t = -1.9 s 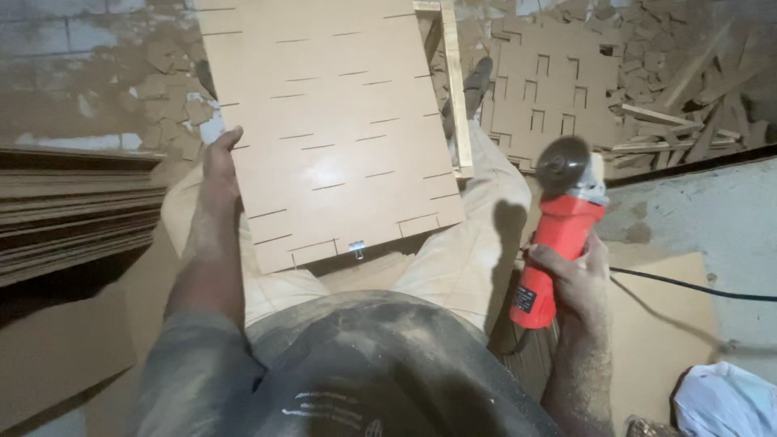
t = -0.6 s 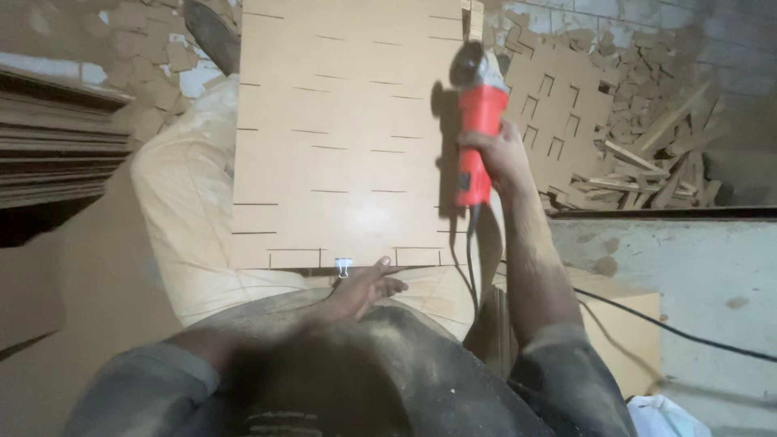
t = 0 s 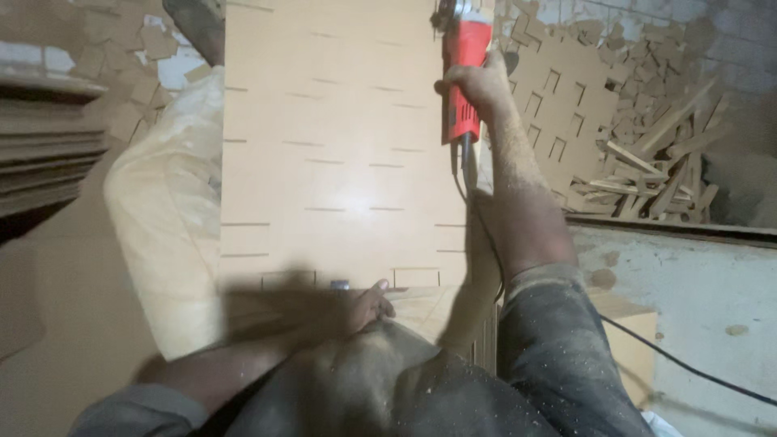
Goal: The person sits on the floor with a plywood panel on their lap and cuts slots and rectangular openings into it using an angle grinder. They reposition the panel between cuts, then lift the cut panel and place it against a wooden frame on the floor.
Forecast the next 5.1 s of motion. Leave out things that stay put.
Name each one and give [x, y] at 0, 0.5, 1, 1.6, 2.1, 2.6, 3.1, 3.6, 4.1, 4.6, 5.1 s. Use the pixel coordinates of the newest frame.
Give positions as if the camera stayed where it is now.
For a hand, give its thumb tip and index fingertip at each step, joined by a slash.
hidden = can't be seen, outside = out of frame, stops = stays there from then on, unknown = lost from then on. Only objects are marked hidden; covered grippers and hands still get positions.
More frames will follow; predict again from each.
red angle grinder: [466, 58] [466, 54] [463, 57] [480, 148] [410, 172] [313, 75] [314, 70] [305, 68] [353, 101] [373, 110] [371, 110]
slotted plywood panel with binder clips: [346, 134] [347, 130] [347, 129] [350, 130] [375, 155] [371, 156] [371, 151] [369, 150] [369, 150] [375, 155] [377, 155]
left hand: [385, 283]/[397, 308] [386, 277]/[393, 308] [386, 281]/[397, 304] [235, 208]/[219, 173] [301, 248]/[275, 211] [303, 258]/[281, 218] stops
right hand: [445, 67]/[464, 43] [445, 64]/[458, 52] [438, 81]/[458, 62] [462, 166]/[469, 148] [394, 186]/[414, 165] [284, 95]/[315, 62] [284, 91]/[311, 54] [270, 89]/[310, 76] [332, 119]/[340, 91] [354, 131]/[368, 100] [348, 137]/[361, 124]

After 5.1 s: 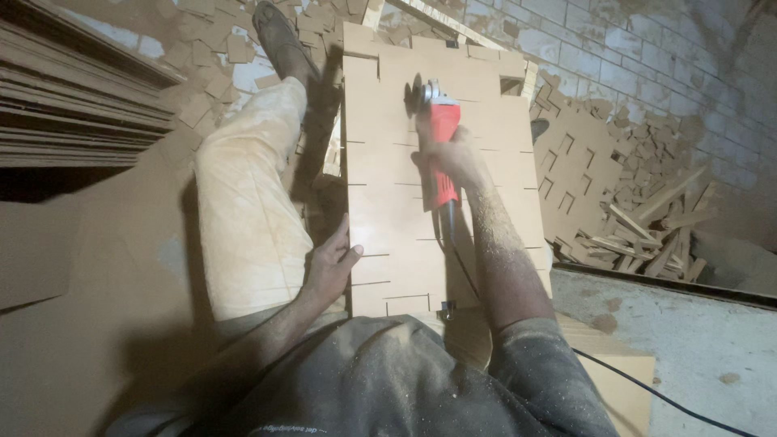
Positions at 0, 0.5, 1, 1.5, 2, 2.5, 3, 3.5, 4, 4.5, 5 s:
red angle grinder: [443, 134] [442, 141] [458, 146] [458, 134] [455, 133] [470, 155] [479, 142] [478, 139] [477, 145] [490, 154] [497, 145]
slotted plywood panel with binder clips: [441, 171] [441, 172] [431, 167] [434, 167] [434, 167] [427, 165] stops
left hand: [359, 249]/[344, 214] [360, 249]/[345, 214] [344, 240]/[333, 207] [344, 238]/[335, 206] [345, 238]/[335, 207] [331, 234]/[323, 201] [322, 232]/[315, 200] [323, 230]/[318, 197] [322, 230]/[319, 197] [333, 228]/[318, 193] [343, 230]/[322, 192]
right hand: [420, 152]/[430, 145] [422, 158]/[425, 144] [438, 163]/[450, 142] [438, 150]/[451, 129] [431, 147]/[441, 136] [450, 169]/[470, 150] [462, 154]/[475, 138] [453, 157]/[487, 142] [456, 164]/[463, 154] [470, 166]/[483, 149] [476, 161]/[484, 148]

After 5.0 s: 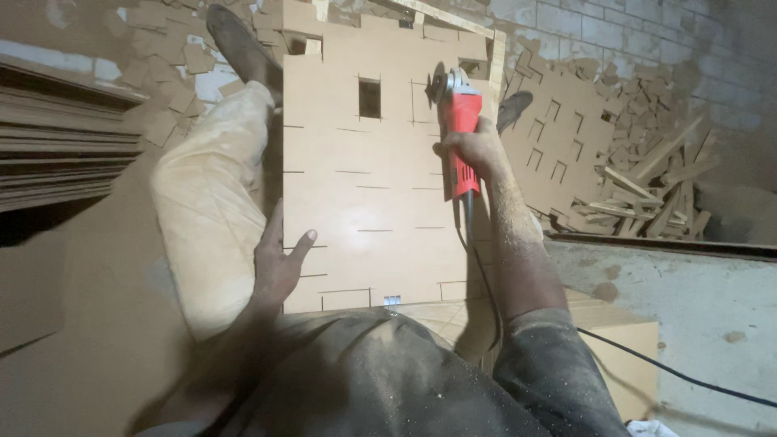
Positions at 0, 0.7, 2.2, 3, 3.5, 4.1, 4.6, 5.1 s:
red angle grinder: [463, 124] [458, 125] [462, 184] [486, 189] [483, 188] [482, 208] [517, 187] [514, 186]
left hand: [313, 232]/[286, 196] [311, 233]/[288, 196] [312, 238]/[288, 198] [312, 239]/[287, 203] [311, 239]/[287, 203] [311, 238]/[286, 202] [319, 258]/[298, 217] [316, 259]/[292, 217]
right hand: [443, 143]/[451, 128] [441, 143]/[444, 130] [440, 207]/[449, 185] [465, 212]/[479, 186] [461, 207]/[481, 180] [461, 235]/[482, 207] [501, 206]/[509, 187] [496, 210]/[509, 184]

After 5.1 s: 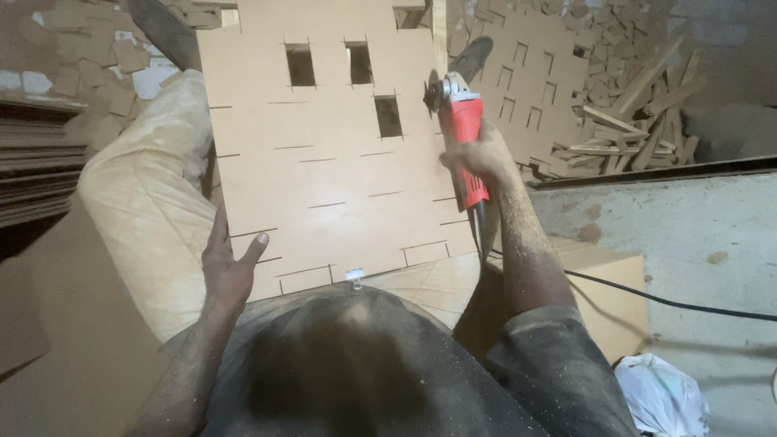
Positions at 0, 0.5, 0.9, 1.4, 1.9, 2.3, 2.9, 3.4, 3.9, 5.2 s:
red angle grinder: [465, 130] [463, 135] [470, 156] [492, 171] [350, 173] [287, 125] [279, 122] [279, 141] [324, 122] [326, 139]
slotted plywood panel with binder clips: [325, 125] [324, 126] [323, 125] [328, 115] [340, 99] [323, 98] [311, 100] [317, 100] [317, 99] [323, 98]
left hand: [265, 237]/[233, 198] [262, 235]/[237, 203] [264, 235]/[256, 221] [275, 237]/[270, 220] [299, 204]/[311, 196] [279, 194]/[297, 197] [273, 196]/[291, 198] [277, 197]/[294, 196] stops
right hand: [449, 159]/[461, 129] [447, 161]/[455, 142] [454, 176]/[462, 154] [474, 190]/[484, 164] [340, 195]/[341, 168] [272, 149]/[273, 125] [257, 154]/[286, 127] [260, 172]/[265, 150] [304, 146]/[315, 112] [308, 168]/[319, 140]

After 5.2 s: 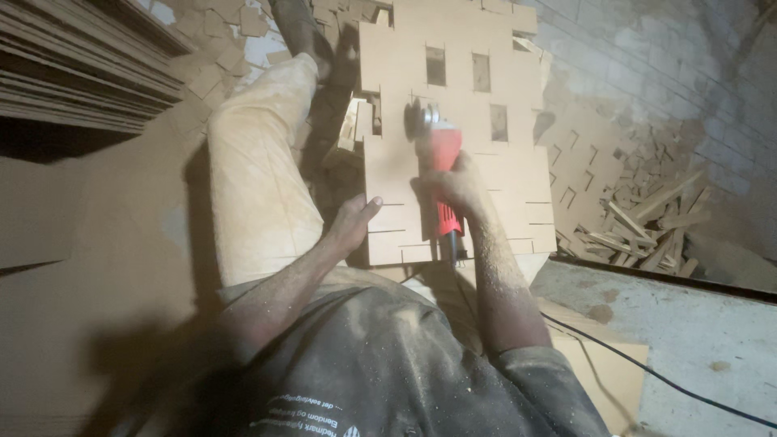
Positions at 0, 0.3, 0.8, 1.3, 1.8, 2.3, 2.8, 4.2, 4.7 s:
red angle grinder: [443, 160] [465, 147] [465, 143] [464, 148] [465, 193] [462, 201] [460, 202] [480, 203] [477, 212]
right hand: [421, 178]/[433, 158] [442, 165]/[455, 143] [435, 161]/[468, 131] [440, 167]/[450, 146] [449, 208]/[461, 185] [443, 217]/[457, 190] [441, 221]/[451, 198] [458, 217]/[472, 200] [459, 230]/[472, 200]

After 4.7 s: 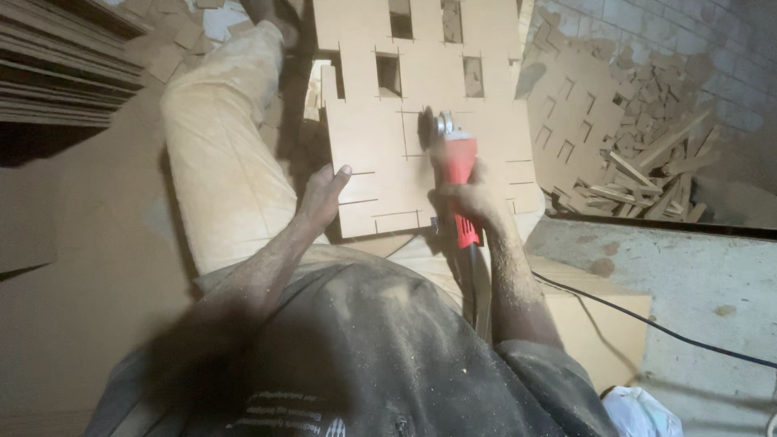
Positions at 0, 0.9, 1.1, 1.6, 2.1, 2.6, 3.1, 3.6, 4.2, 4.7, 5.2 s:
red angle grinder: [458, 169] [416, 224] [415, 224] [408, 223] [437, 218] [472, 164] [468, 152] [467, 165] [492, 154] [491, 153] [492, 161]
left hand: [348, 165]/[355, 166] [342, 154]/[342, 177] [342, 154]/[345, 179] [342, 155]/[344, 178] [325, 140]/[331, 164] [319, 139]/[324, 137] stops
right hand: [439, 191]/[452, 156] [402, 246]/[416, 213] [398, 243]/[409, 213] [394, 245]/[409, 215] [422, 241]/[449, 209] [454, 181]/[472, 157] [444, 171]/[476, 146] [448, 187]/[462, 162] [473, 172]/[485, 148] [470, 173]/[485, 152] [467, 183]/[475, 161]

